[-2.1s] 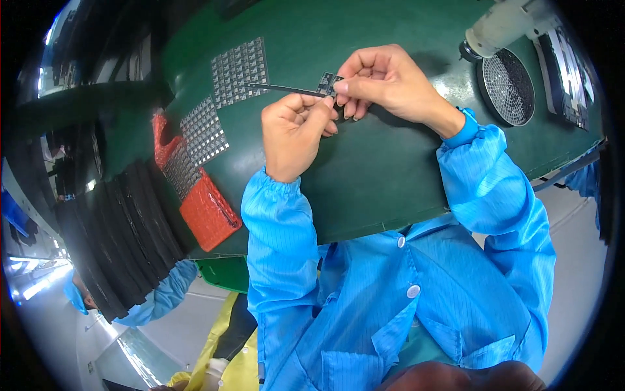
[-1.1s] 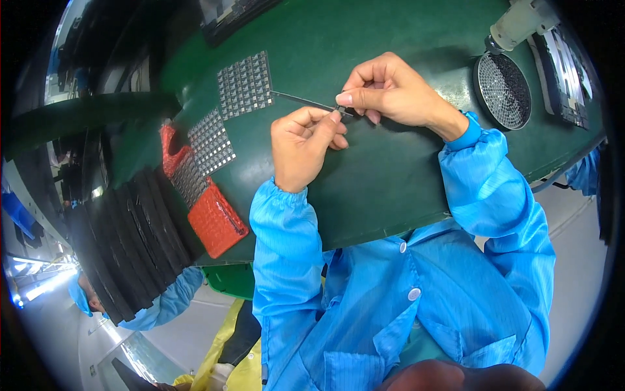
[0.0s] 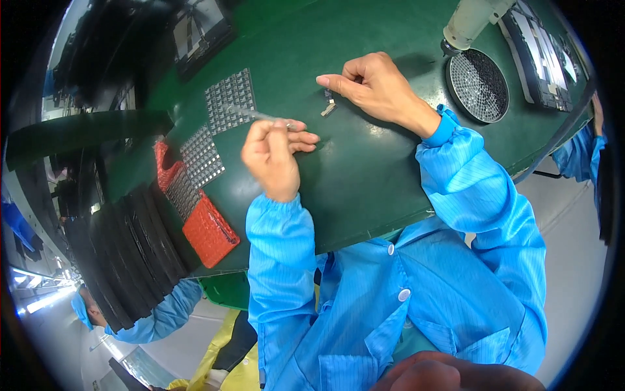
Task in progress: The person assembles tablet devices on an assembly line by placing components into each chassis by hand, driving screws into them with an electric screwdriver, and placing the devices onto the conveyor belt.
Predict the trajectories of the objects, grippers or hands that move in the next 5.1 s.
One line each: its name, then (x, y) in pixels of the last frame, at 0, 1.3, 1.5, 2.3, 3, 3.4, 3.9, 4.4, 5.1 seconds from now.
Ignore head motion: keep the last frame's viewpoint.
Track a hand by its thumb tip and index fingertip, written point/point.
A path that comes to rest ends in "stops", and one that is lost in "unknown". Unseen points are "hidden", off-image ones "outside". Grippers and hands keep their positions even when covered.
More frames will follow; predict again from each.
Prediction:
pale green electric screwdriver: (471, 20) (439, 35) (422, 27) (422, 27) (421, 28) (419, 27) (406, 30) (339, 74) (495, 5)
left hand: (274, 123)/(283, 126) (214, 266)/(204, 262) (356, 171)/(327, 122) (228, 193)/(221, 179) (229, 193)/(222, 179) (229, 190)/(222, 174) (284, 146)/(275, 139) outside (356, 11)/outside
right hand: (325, 82)/(358, 91) (385, 65)/(384, 28) (366, 61)/(364, 31) (368, 55)/(364, 31) (368, 55)/(364, 31) (366, 58)/(363, 32) (357, 65)/(356, 38) (355, 111)/(345, 69) (447, 30)/(437, 4)

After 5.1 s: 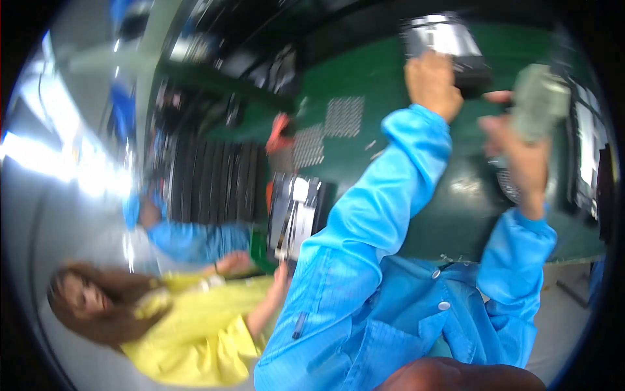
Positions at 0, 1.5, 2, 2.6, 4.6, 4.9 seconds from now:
pale green electric screwdriver: (537, 103) (535, 143) (533, 143) (533, 151) (546, 108) (544, 109)
open black tablet chassis: (446, 51) (441, 136) stops
open black tablet chassis: (298, 217) (284, 228) (283, 230) (286, 226) (133, 232) (133, 232)
left hand: (446, 84)/(444, 66) (275, 238)/(281, 237) (275, 237)/(280, 235) (275, 237)/(282, 232) (293, 273)/(285, 258) (346, 221)/(341, 208)
right hand: (486, 123)/(489, 98) (538, 108)/(530, 99) (531, 104)/(523, 89) (536, 121)/(525, 110) (514, 117)/(518, 105) (505, 115)/(510, 105)

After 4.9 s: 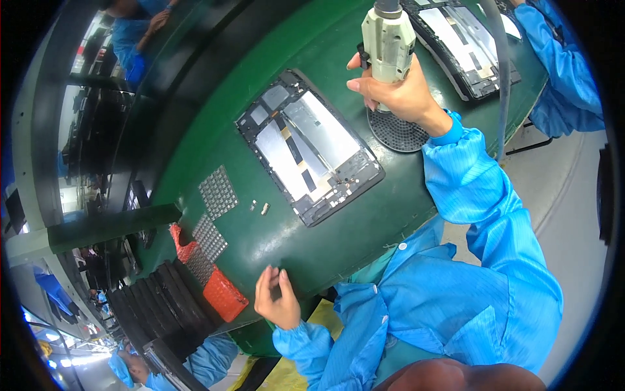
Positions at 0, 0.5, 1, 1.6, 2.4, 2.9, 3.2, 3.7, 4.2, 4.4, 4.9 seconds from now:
pale green electric screwdriver: (388, 46) (407, 39) (357, 78) (276, 137) (263, 145) (255, 168) (418, 43) (393, 38) (409, 38) (282, 105) (262, 123)
left hand: (282, 275)/(270, 268) (266, 208)/(260, 203) (273, 198)/(272, 191) (294, 185)/(293, 180) (290, 185)/(288, 178) (279, 184)/(282, 176) (291, 186)/(292, 192) (289, 187)/(291, 193) (308, 196)/(304, 199) (310, 196)/(305, 200) (314, 195)/(308, 199)
right hand: (352, 83)/(351, 70) (360, 71)/(355, 49) (299, 136)/(290, 102) (248, 194)/(238, 170) (246, 198)/(238, 176) (248, 205)/(238, 186) (359, 78)/(358, 52) (353, 71)/(353, 54) (343, 78)/(343, 53) (251, 168)/(243, 143) (245, 176)/(234, 155)

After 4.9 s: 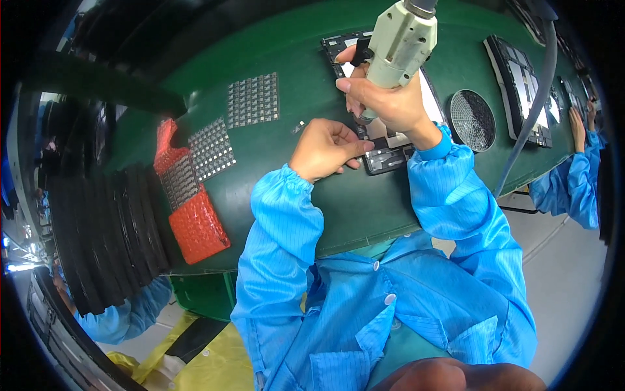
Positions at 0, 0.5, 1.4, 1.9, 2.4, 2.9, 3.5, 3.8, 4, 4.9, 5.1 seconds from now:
pale green electric screwdriver: (400, 47) (397, 51) (493, 163) (463, 119) (385, 162) (371, 206) (342, 223) (342, 217) (345, 218) (357, 177) (360, 169)
open black tablet chassis: (383, 101) (383, 101) (372, 88) (167, 186) (157, 235) (175, 260) (161, 275) (153, 294) (161, 315) (153, 273) (146, 311)
left hand: (373, 145)/(357, 149) (372, 143)/(357, 148) (360, 136)/(353, 136) (181, 263)/(181, 230) (184, 270)/(181, 232) (151, 235)/(169, 230) (151, 222)/(169, 216) (142, 223)/(167, 211) (147, 233)/(169, 217) (168, 212)/(167, 191) (201, 238)/(204, 206)
right hand: (340, 83)/(340, 57) (346, 92)/(345, 67) (473, 206)/(456, 180) (439, 182)/(376, 122) (352, 273)/(264, 193) (312, 295)/(255, 218) (290, 299)/(238, 228) (288, 293)/(237, 225) (287, 290)/(241, 221) (304, 250)/(265, 173) (300, 232)/(271, 153)

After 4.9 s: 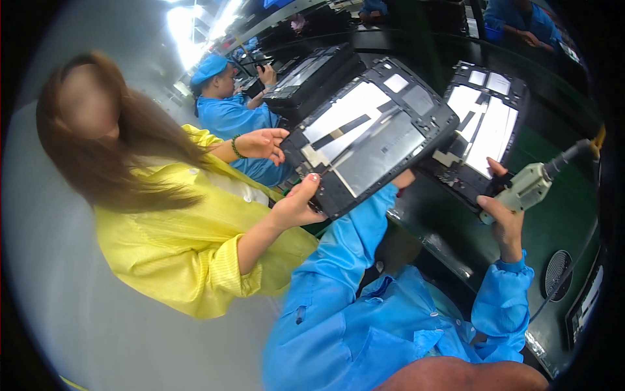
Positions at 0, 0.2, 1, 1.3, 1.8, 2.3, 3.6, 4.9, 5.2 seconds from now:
pale green electric screwdriver: (522, 190) (522, 192) (551, 200) (544, 170) (567, 172) (564, 180) (594, 200) hidden (592, 188)
open black tablet chassis: (477, 132) (468, 132) (491, 73) (475, 34) (448, 42) stops
open black tablet chassis: (369, 137) (369, 137) (369, 137) (369, 137) (369, 137) (372, 176) (401, 171) (502, 202) (503, 200)
left hand: (410, 138)/(416, 131) (434, 161)/(444, 153) (464, 89)/(465, 88) (461, 55)/(465, 66) (350, 118)/(348, 116) (318, 168)/(318, 163) (345, 208)/(361, 188) (457, 251)/(461, 202) (454, 255)/(464, 211)
right hand: (484, 202)/(493, 164) (483, 198)/(496, 162) (518, 180)/(541, 159) (502, 153)/(526, 134) (517, 156)/(533, 140) (525, 163)/(537, 143) (542, 181)/(562, 163) (578, 208)/(587, 202) (540, 166)/(552, 152)

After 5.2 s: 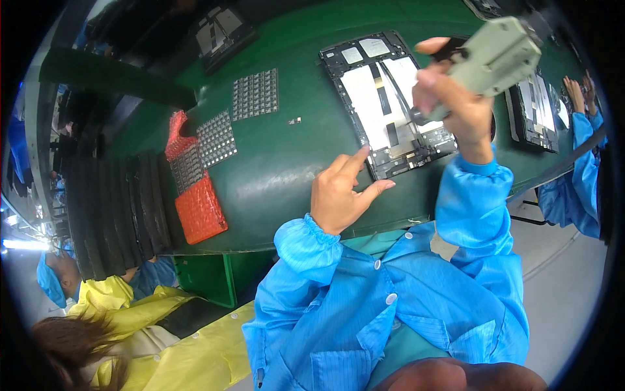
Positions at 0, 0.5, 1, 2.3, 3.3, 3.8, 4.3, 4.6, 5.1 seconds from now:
pale green electric screwdriver: (490, 61) (398, 64) (393, 73) (495, 90) (500, 74) (528, 81) (433, 93) (433, 96) (443, 81)
open black tablet chassis: (387, 103) (387, 103) (387, 103) (363, 60) (383, 112) stops
left hand: (386, 186)/(362, 147) (389, 184)/(367, 150) (388, 184)/(369, 149) (376, 120)/(377, 103) (361, 168)/(356, 159) (363, 131)/(352, 128) (369, 141)/(355, 129) (370, 142)/(357, 130) (364, 136)/(357, 129)
right hand: (419, 73)/(421, 48) (340, 104)/(339, 74) (338, 113)/(339, 91) (435, 104)/(438, 71) (463, 75)/(466, 63) (478, 73)/(482, 55) (361, 128)/(358, 99) (361, 131)/(359, 104) (390, 111)/(386, 81)

